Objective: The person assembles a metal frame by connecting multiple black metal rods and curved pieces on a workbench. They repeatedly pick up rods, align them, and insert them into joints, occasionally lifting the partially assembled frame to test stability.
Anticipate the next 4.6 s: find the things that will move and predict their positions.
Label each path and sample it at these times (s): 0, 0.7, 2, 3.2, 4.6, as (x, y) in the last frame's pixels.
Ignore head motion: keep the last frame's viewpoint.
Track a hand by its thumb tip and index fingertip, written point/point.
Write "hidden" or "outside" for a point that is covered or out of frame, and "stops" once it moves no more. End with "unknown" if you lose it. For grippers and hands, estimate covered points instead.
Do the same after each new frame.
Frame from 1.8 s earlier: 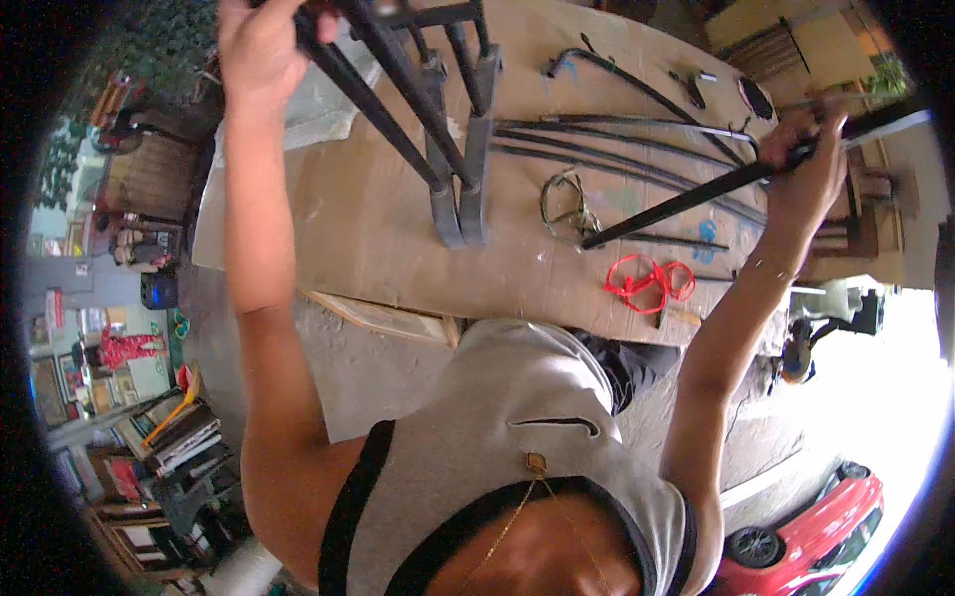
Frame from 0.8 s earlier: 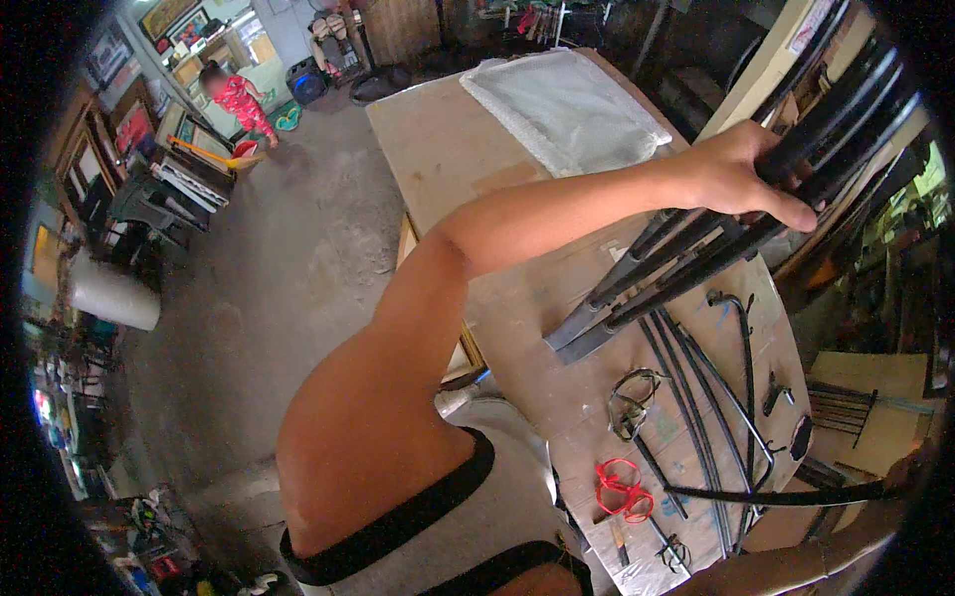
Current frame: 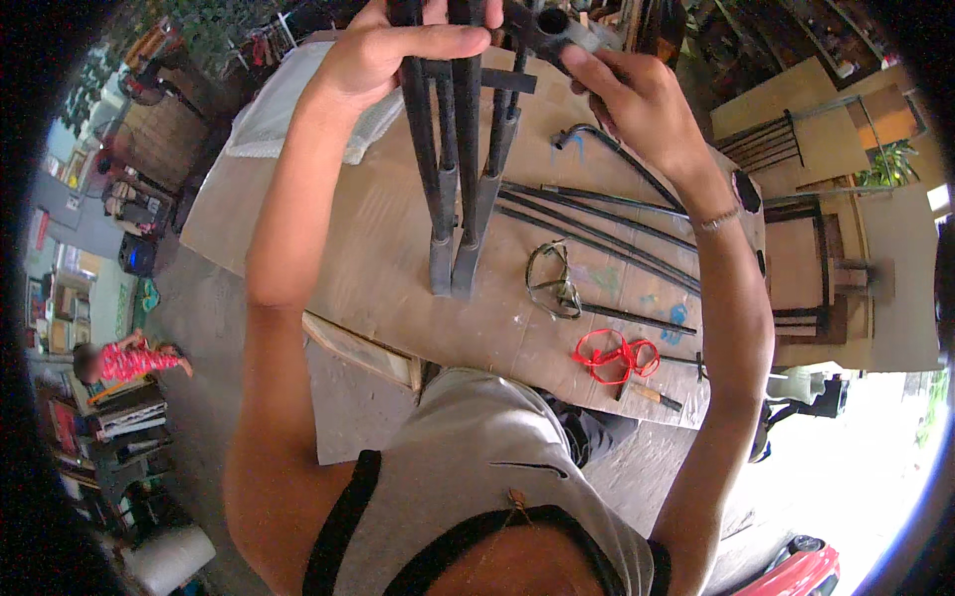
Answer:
short black rod: (627, 82) (723, 160) (726, 207) (691, 218) (678, 203)
black T-shaped connector: (555, 30) hidden (522, 33) (541, 102) (529, 111)
left hand: (488, 41)/outside (466, 55)/(480, 28) (467, 43)/(494, 18) (451, 42)/(484, 13) (454, 46)/(482, 9)
right hand: (568, 57)/(587, 88) (530, 31)/(582, 63) (561, 62)/(578, 82) (556, 135)/(586, 127) (554, 151)/(580, 137)

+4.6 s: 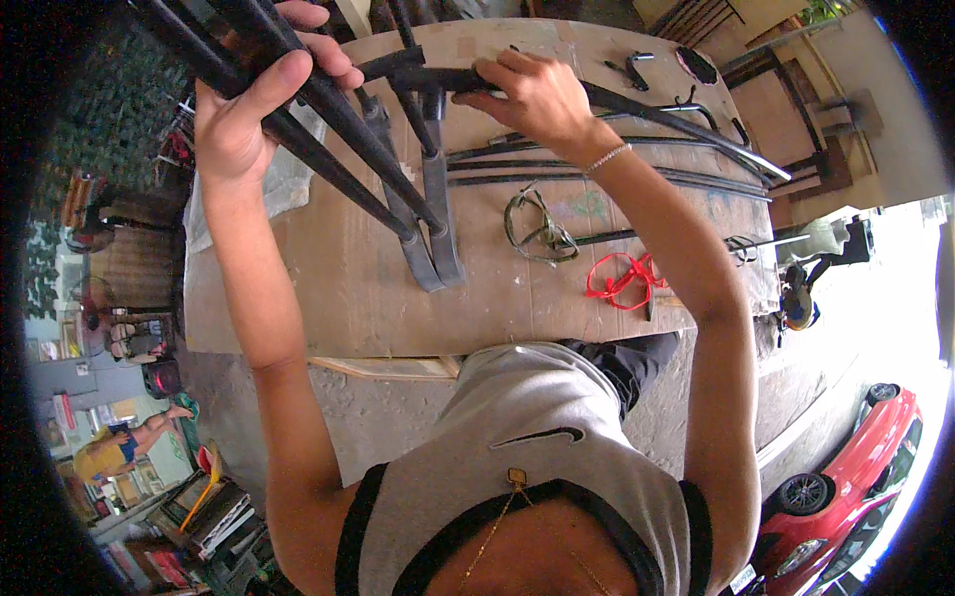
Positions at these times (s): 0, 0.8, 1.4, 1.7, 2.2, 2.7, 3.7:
black tube frame assembly: (340, 127) (353, 130) (365, 134) (360, 132) (366, 138) (365, 125) (383, 135)
short black rod: (619, 101) (601, 233) (605, 242) (637, 224) (642, 211) (647, 198) (626, 267)
black T-shaped connector: (422, 80) (481, 226) (487, 249) (520, 208) (510, 136) (500, 71) (514, 279)
left hand: (282, 71)/(300, 18) (251, 79)/(279, 22) (229, 77)/(246, 38) (239, 80)/(256, 42) (297, 88)/(306, 51) (340, 115)/(333, 85) (351, 141)/(350, 112)
right hand: (466, 106)/(486, 80) (506, 236)/(496, 215) (497, 257)/(492, 237) (517, 230)/(509, 185) (620, 89)/(627, 66) (514, 110)/(543, 102) (531, 278)/(535, 252)

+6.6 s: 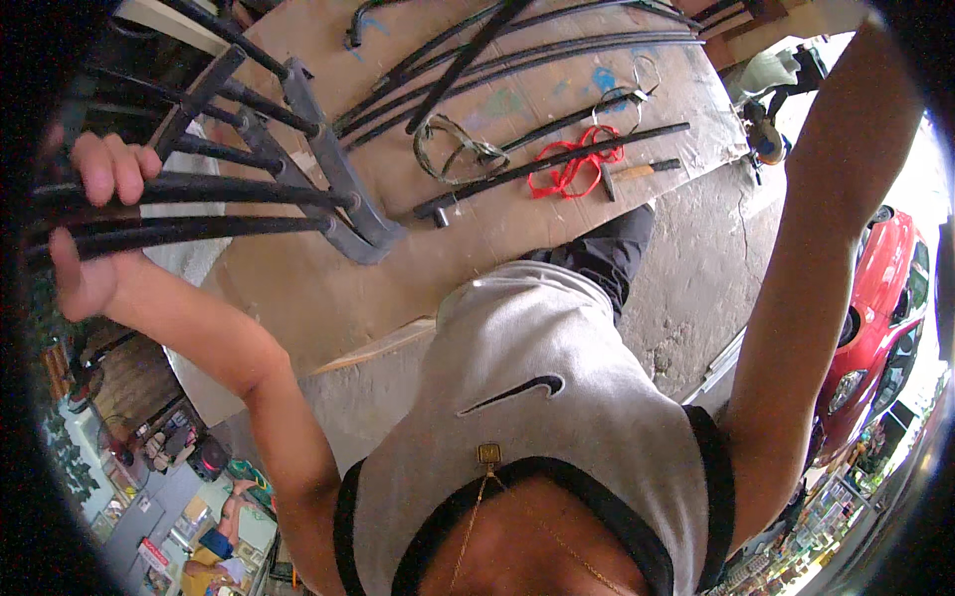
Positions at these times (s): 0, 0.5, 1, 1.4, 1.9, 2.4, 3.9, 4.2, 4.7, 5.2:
black tube frame assembly: (209, 171) (178, 196) (125, 314) (230, 265) (284, 189) (320, 177) (334, 155) stops
short black rod: (564, 158) (564, 158) (564, 158) (564, 158) (564, 158) (564, 158) (580, 176) (578, 120) (575, 92) (553, 141)
black T-shaped connector: (436, 209) (436, 209) (436, 209) (436, 209) (436, 209) (436, 209) (437, 263) (437, 220) (463, 178) (416, 235)
medium curved black rod: hidden hidden (716, 66) (694, 60) (764, 113) (846, 138) (616, 79) stops
left hand: (50, 271)/(87, 132) (71, 221)/(71, 232) unknown

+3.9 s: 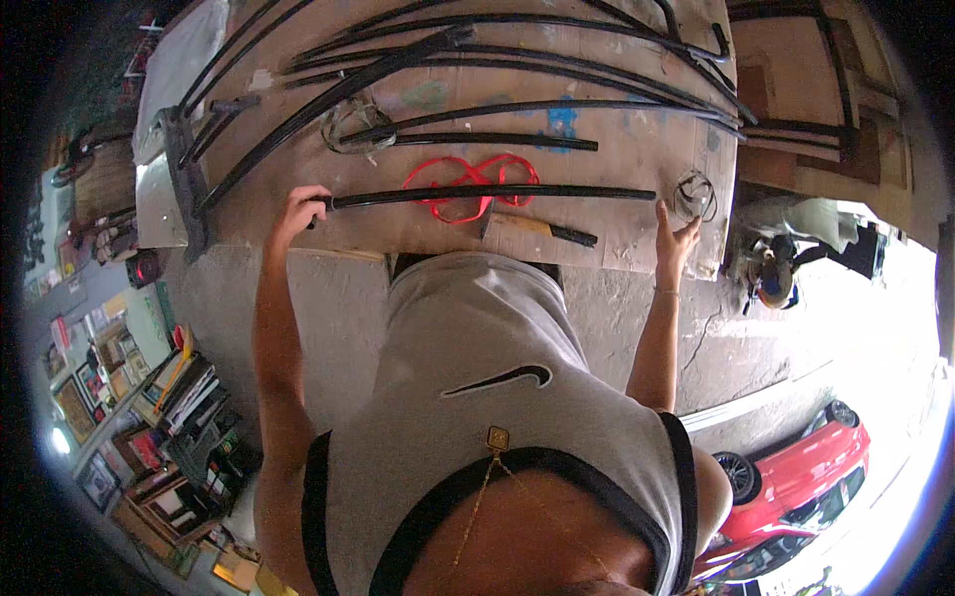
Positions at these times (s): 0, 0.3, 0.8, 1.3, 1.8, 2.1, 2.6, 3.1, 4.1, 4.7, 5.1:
short black rod: (492, 191) (523, 135) (554, 106) (495, 143) (533, 140) (596, 103) (580, 112) (548, 140) (541, 266) (605, 249) (611, 172)
black T-shaped connector: (316, 206) (324, 171) (367, 142) (320, 172) (335, 165) (426, 92) (426, 106) (350, 160) (401, 190) (472, 162) (526, 127)
left hand: (317, 212)/(322, 201) (327, 182)/(336, 161) (375, 149)/(381, 129) (335, 179)/(327, 161) (351, 169)/(343, 151) (437, 100)/(420, 80) (432, 111)/(415, 87) (365, 165)/(350, 142) (409, 156)/(392, 153) (459, 124)/(461, 123) (501, 125)/(510, 112)
right hand: (663, 205)/(695, 212) (695, 160)/(700, 152) (693, 113)/(705, 113) (659, 141)/(660, 143) (673, 144)/(685, 146) (732, 129)/(741, 135) (721, 129)/(730, 138) (703, 143)/(714, 145) (452, 279)/(483, 282) (497, 280)/(527, 245) (559, 177)/(591, 174)

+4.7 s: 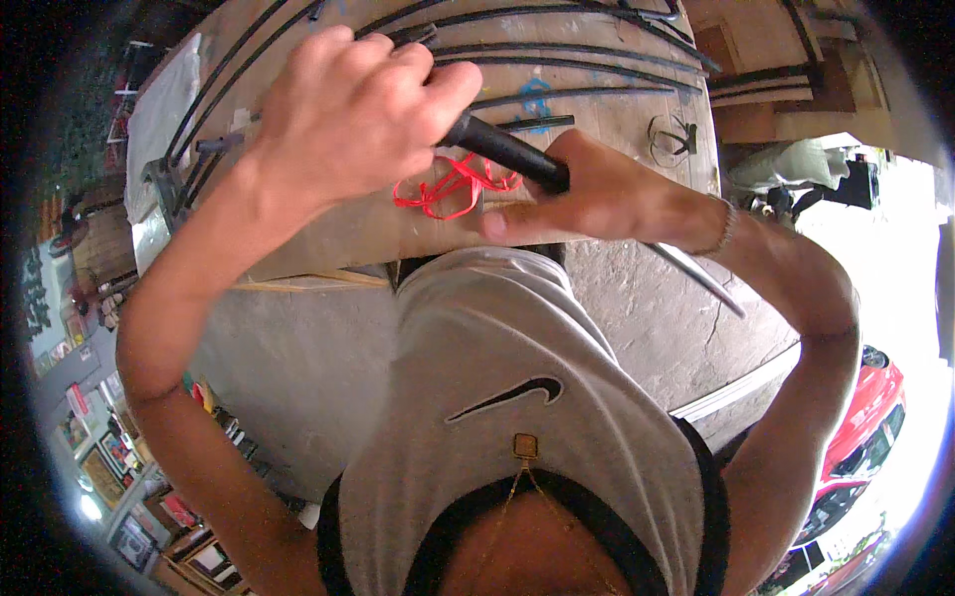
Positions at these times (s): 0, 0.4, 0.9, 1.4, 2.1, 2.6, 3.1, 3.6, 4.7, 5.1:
short black rod: (597, 201) (591, 139) (761, 70) (634, 135) (479, 170) (486, 167) stops
black T-shaped connector: (445, 125) (496, 104) (437, 220) (346, 193) (329, 211) (340, 213) (330, 227) stops
long curved black rod: (515, 46) (515, 46) (515, 46) (515, 46) (515, 46) (515, 46) (468, 50) (484, 32) (474, 30) (474, 27)
long curved black rod: (515, 61) (515, 61) (515, 61) (515, 61) (515, 61) (515, 61) (471, 58) (483, 39) (474, 38) (473, 36)
left hand: (426, 92)/(427, 88) (471, 105)/(478, 93) (433, 215)/(439, 197) (362, 200)/(341, 187) (333, 218)/(321, 205) (350, 220)/(337, 206) (341, 223)/(326, 223) (334, 227)/(320, 224) (336, 221)/(313, 225) (334, 221)/(312, 226)
right hand: (489, 234)/(518, 210) (539, 148)/(570, 142) (694, 62)/(706, 49) (534, 137)/(547, 112) (413, 194)/(412, 175) (527, 96)/(533, 84) (545, 63)/(532, 41) (540, 38)/(532, 23) (533, 39)/(528, 24) (500, 42)/(499, 21)

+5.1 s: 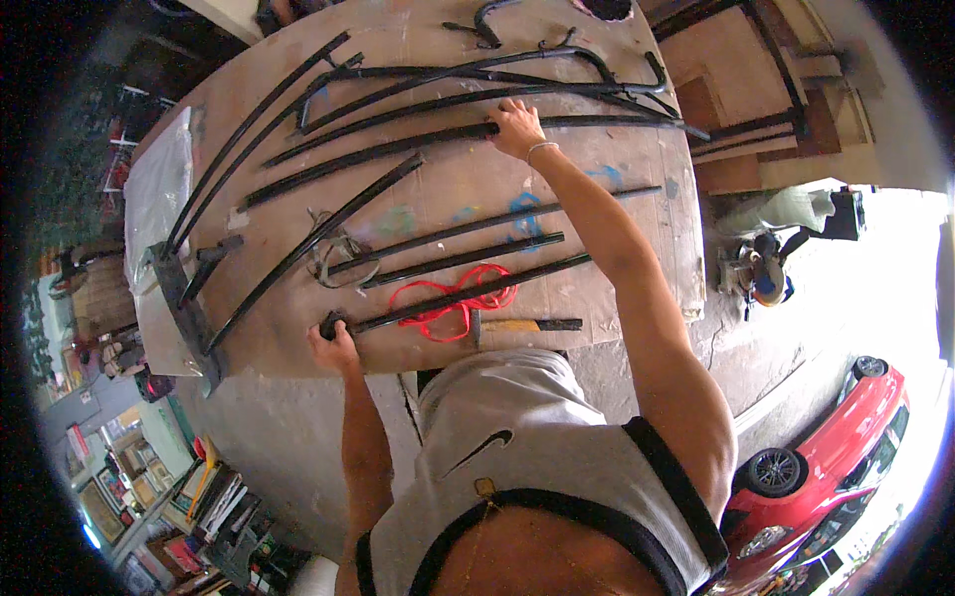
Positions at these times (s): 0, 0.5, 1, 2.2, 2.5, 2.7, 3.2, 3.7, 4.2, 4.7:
black T-shaped connector: (331, 323) (335, 325) (336, 325) (336, 319) (335, 316) (331, 315) (323, 333) (356, 302) (418, 231) (332, 245)
long curved black rod: (463, 131) (457, 145) (457, 145) (457, 145) (457, 145) (457, 145) (500, 130) (726, 167) (737, 188) (656, 284)
long curved black rod: (463, 137) (457, 171) (457, 171) (457, 171) (464, 185) (484, 221) stops
curved black rod with hooked bend: (463, 67) (463, 67) (451, 97) (435, 114) stops
curved black rod with short elbow end: (470, 98) (470, 98) (451, 91) stops
left hand: (337, 322)/(317, 326) (343, 323)/(322, 324) (345, 323)/(325, 326) (345, 318)/(323, 321) (342, 313)/(322, 316) (339, 313)/(322, 318) (329, 332)/(326, 331) (370, 301)/(365, 290) (453, 230)/(441, 210) (369, 243)/(356, 207)
right hand: (490, 140)/(488, 117) (513, 98)/(494, 59) (504, 88)/(482, 67) (524, 170)/(521, 153) (572, 164)/(571, 147) (557, 155)/(554, 140) (602, 128)/(592, 113) (819, 210)/(829, 199) (879, 292)/(884, 299) (884, 251)/(887, 257)

